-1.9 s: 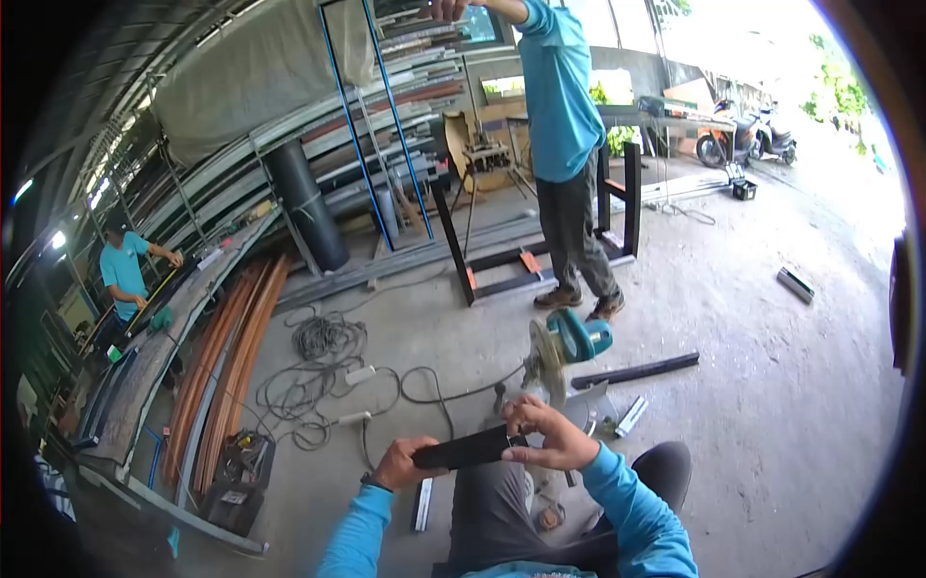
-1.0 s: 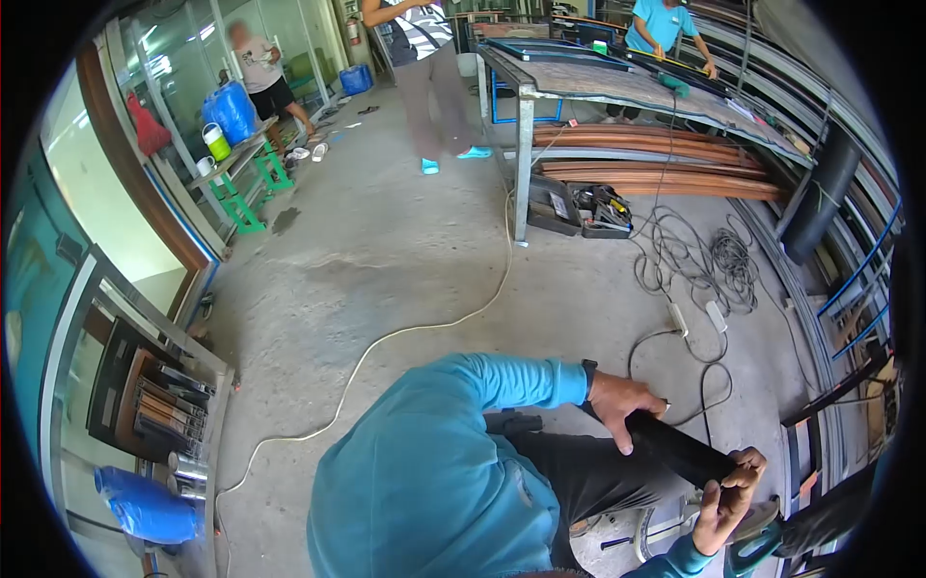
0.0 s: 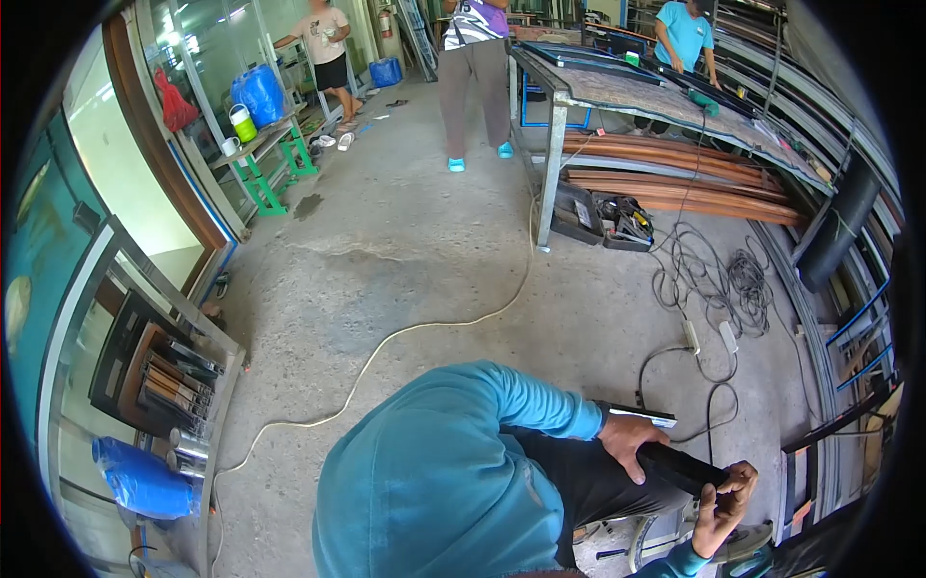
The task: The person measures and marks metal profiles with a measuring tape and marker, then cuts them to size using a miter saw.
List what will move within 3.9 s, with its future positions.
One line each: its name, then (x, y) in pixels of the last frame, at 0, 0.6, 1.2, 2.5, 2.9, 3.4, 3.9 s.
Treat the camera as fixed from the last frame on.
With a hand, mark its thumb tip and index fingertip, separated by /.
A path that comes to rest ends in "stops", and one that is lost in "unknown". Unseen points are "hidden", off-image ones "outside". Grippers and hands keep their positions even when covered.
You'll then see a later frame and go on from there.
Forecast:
long black aluminum profile with printed film: (671, 464) (675, 465) (620, 418) (679, 447) (725, 450) (689, 524) (678, 533)
short black aluminum profile piece: hidden hidden (677, 438) (664, 467) (710, 532) (681, 569) outside
left hand: (636, 482)/(660, 454) (640, 484)/(659, 455) (623, 432)/(622, 428) (665, 458)/(677, 452) (705, 455)/(722, 434) (675, 511)/(713, 494) (654, 528)/(687, 532)
right hand: (707, 487)/(720, 491) (720, 484)/(737, 475) (693, 532)/(683, 533) (683, 461)/(688, 462) (721, 544)/(718, 539) (688, 576)/(704, 568) outside

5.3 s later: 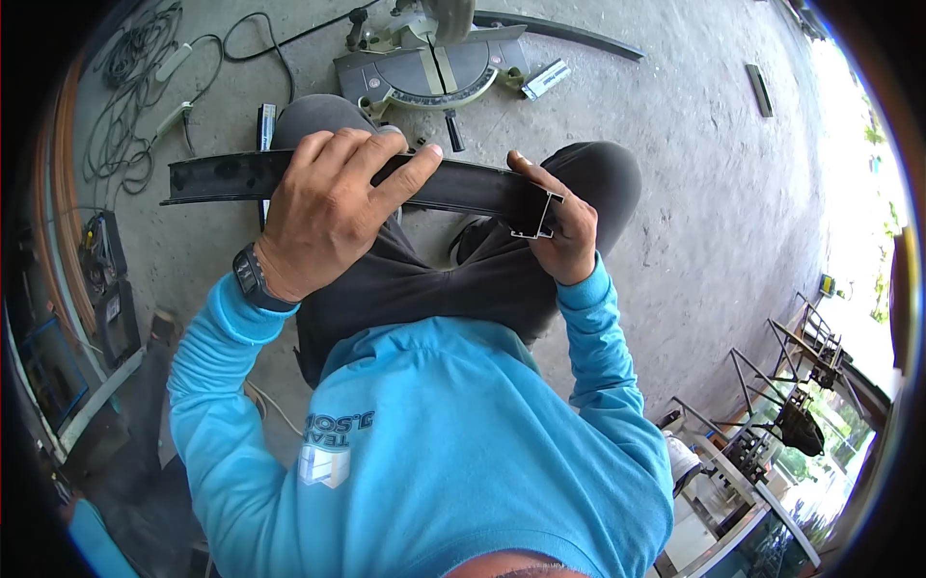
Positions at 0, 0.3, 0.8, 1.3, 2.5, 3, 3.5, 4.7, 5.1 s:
long black aluminum profile with printed film: (362, 179) (364, 182) (390, 190) (388, 182) (415, 170) (632, 134) (578, 147) (651, 240) (552, 212)
short black aluminum profile piece: (535, 211) (529, 216) (514, 236) (527, 230) (565, 191) (834, 157) (839, 196) (781, 257) (757, 289)
dark marker pen: hidden hidden hidden hidden hidden hidden (324, 168) hidden (433, 245)
left hand: (371, 182)/(434, 149) (380, 184)/(440, 152) (363, 197)/(434, 159) (378, 199)/(443, 155) (389, 213)/(440, 152) (630, 208)/(653, 115) (303, 121)/(295, 125) (198, 111)/(214, 101) (532, 375)/(568, 272)
right hand: (510, 207)/(521, 162) (522, 215)/(520, 162) (512, 237)/(524, 181) (525, 256)/(524, 177) (584, 237)/(521, 147) (832, 213)/(828, 150) (875, 260)/(829, 154) (808, 310)/(749, 198) (778, 345)/(723, 215)

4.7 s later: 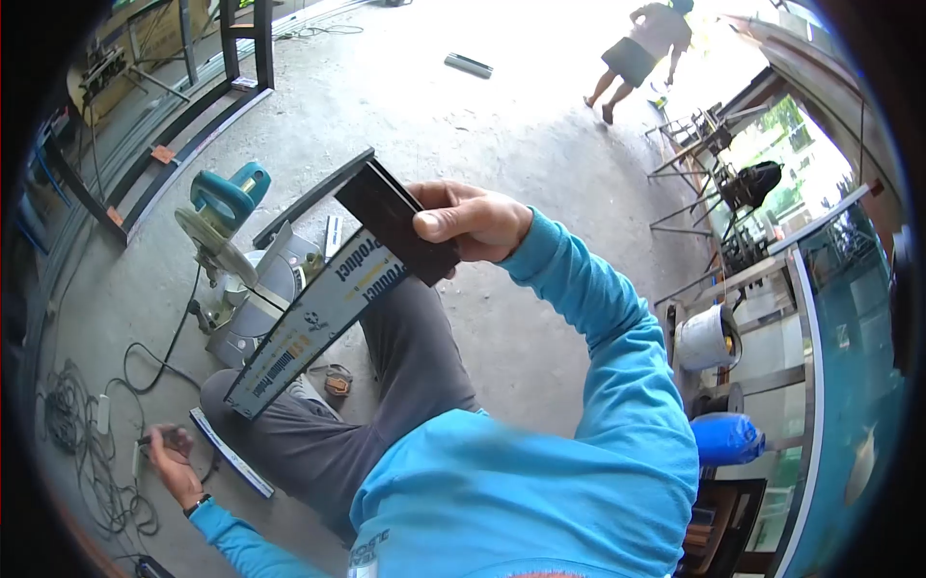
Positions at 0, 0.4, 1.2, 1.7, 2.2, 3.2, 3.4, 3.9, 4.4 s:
long black aluminum profile with printed film: (321, 315) (306, 343) (307, 349) (303, 355) (306, 356) (310, 354) (315, 347) (161, 312) (246, 410)
short black aluminum profile piece: (398, 223) (403, 258) (403, 259) (404, 269) (405, 271) (406, 273) (415, 266) (316, 234) (275, 379)
dark marker pen: hidden (243, 400) (408, 358) (384, 360) (373, 375) (420, 443) (262, 369) (130, 351) (250, 436)
left hand: (154, 431)/(158, 421) (264, 398)/(242, 369) (408, 359)/(389, 356) (402, 352)/(365, 359) (386, 359)/(353, 371) (433, 437)/(414, 423) (323, 374)/(290, 361) (156, 360)/(128, 325) (267, 433)/(240, 431)
right hand: (423, 220)/(369, 222) (439, 253)/(375, 244) (443, 247)/(393, 236) (452, 253)/(397, 239) (456, 254)/(398, 239) (455, 251)/(395, 242) (458, 249)/(399, 241) (321, 235)/(320, 234) (270, 389)/(285, 377)

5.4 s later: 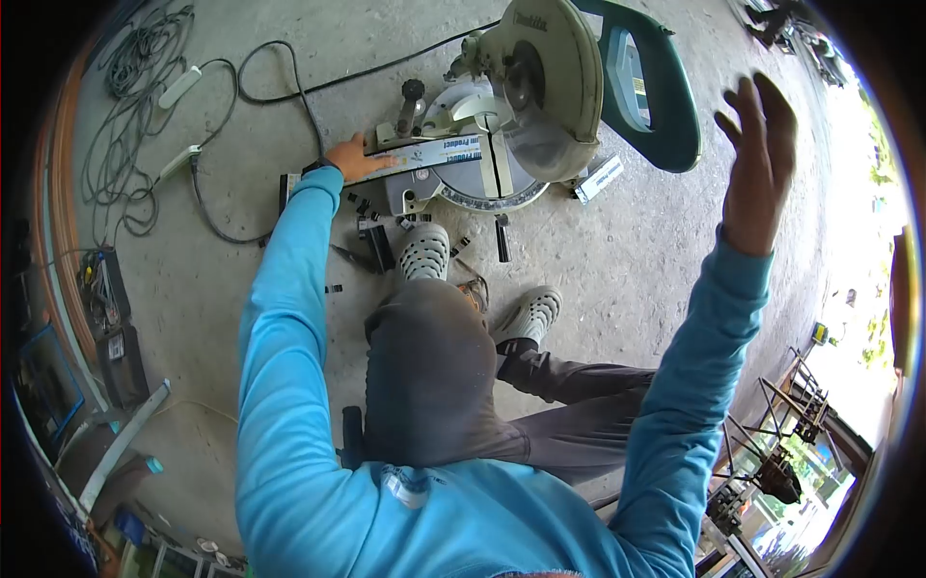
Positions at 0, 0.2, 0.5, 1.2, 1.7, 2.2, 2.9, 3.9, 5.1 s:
long black aluminum profile with printed film: (405, 158) (419, 154) (432, 152) (431, 153) (426, 153) (425, 152) (425, 152) hidden (425, 151)
miter saw with teal handle: (547, 90) (547, 90) (548, 99) (535, 124) (531, 126) stops
left hand: (392, 165)/(360, 143) (407, 165)/(376, 136) (410, 170)/(379, 141) (410, 165)/(392, 142) stops
right hand: (750, 93)/(754, 74) (653, 28)/(674, 28) (656, 39)/(636, 61) (652, 149)/(605, 162) (644, 168)/(599, 174) (640, 173)/(597, 177) stops

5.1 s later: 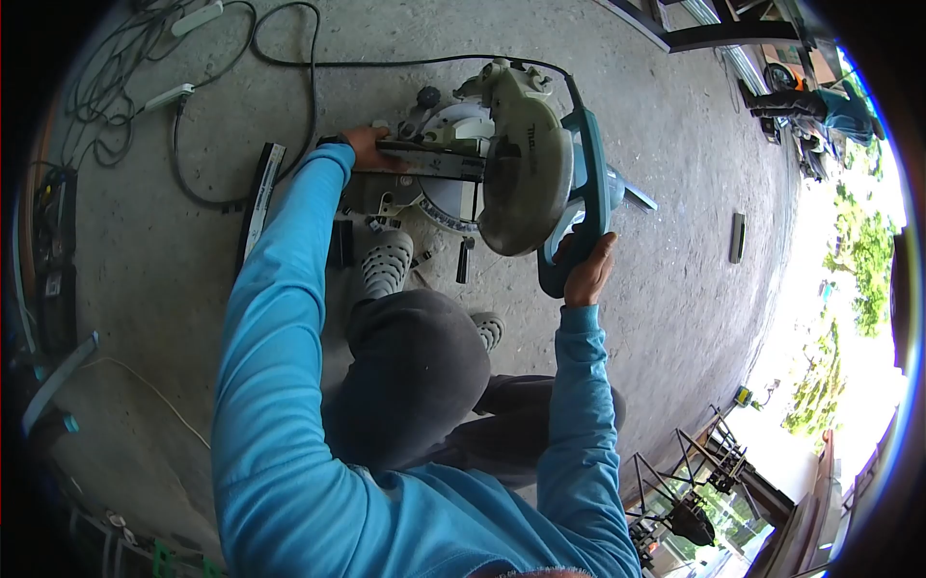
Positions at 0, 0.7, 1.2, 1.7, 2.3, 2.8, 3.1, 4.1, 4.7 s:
long black aluminum profile with printed film: (418, 159) (418, 161) (418, 159) (423, 169) (217, 265) (151, 571) (358, 347) (324, 327) (321, 331)
miter saw with teal handle: (525, 163) (523, 164) (524, 163) (538, 158) (540, 182) (542, 199) stops
left hand: (401, 169)/(385, 139) (401, 168)/(385, 139) (401, 168)/(385, 139) (390, 193)/(367, 146) (245, 336)/(207, 292) outside/(189, 438) (428, 423)/(379, 280) (389, 391)/(346, 272) (383, 396)/(343, 278)
right hand: (616, 236)/(575, 229) (615, 238)/(574, 230) (615, 238)/(573, 231) (664, 179)/(618, 179) (627, 167)/(662, 157) (613, 183)/(675, 169) (614, 182)/(672, 165) (608, 192)/(675, 171) (610, 193)/(673, 173)

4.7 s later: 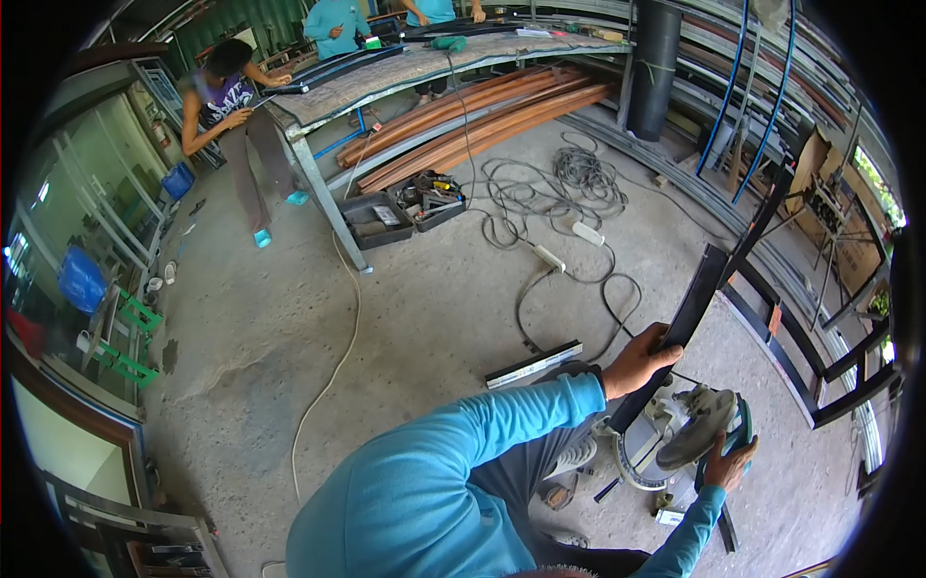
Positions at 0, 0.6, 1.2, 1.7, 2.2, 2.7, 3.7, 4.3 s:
long black aluminum profile with printed film: (674, 340) (676, 336) (670, 346) (643, 433) (594, 492) (600, 495) (603, 507) (612, 507)
miter saw with teal handle: (694, 431) (693, 432) (695, 439) (696, 441) (722, 434) (724, 439) (715, 430) (715, 432)
left hand: (680, 351)/(678, 340) (681, 348)/(678, 339) (679, 339)/(682, 333) (653, 438)/(644, 427) (607, 499)/(598, 496) (601, 501)/(595, 501) (619, 505)/(612, 503) (627, 508)/(620, 504)
right hand: (726, 433)/(759, 435) (713, 443)/(747, 446) (675, 464)/(725, 465) (678, 471)/(735, 457) (721, 426)/(765, 421) (729, 431)/(768, 420) (734, 424)/(764, 418) (731, 425)/(760, 421)

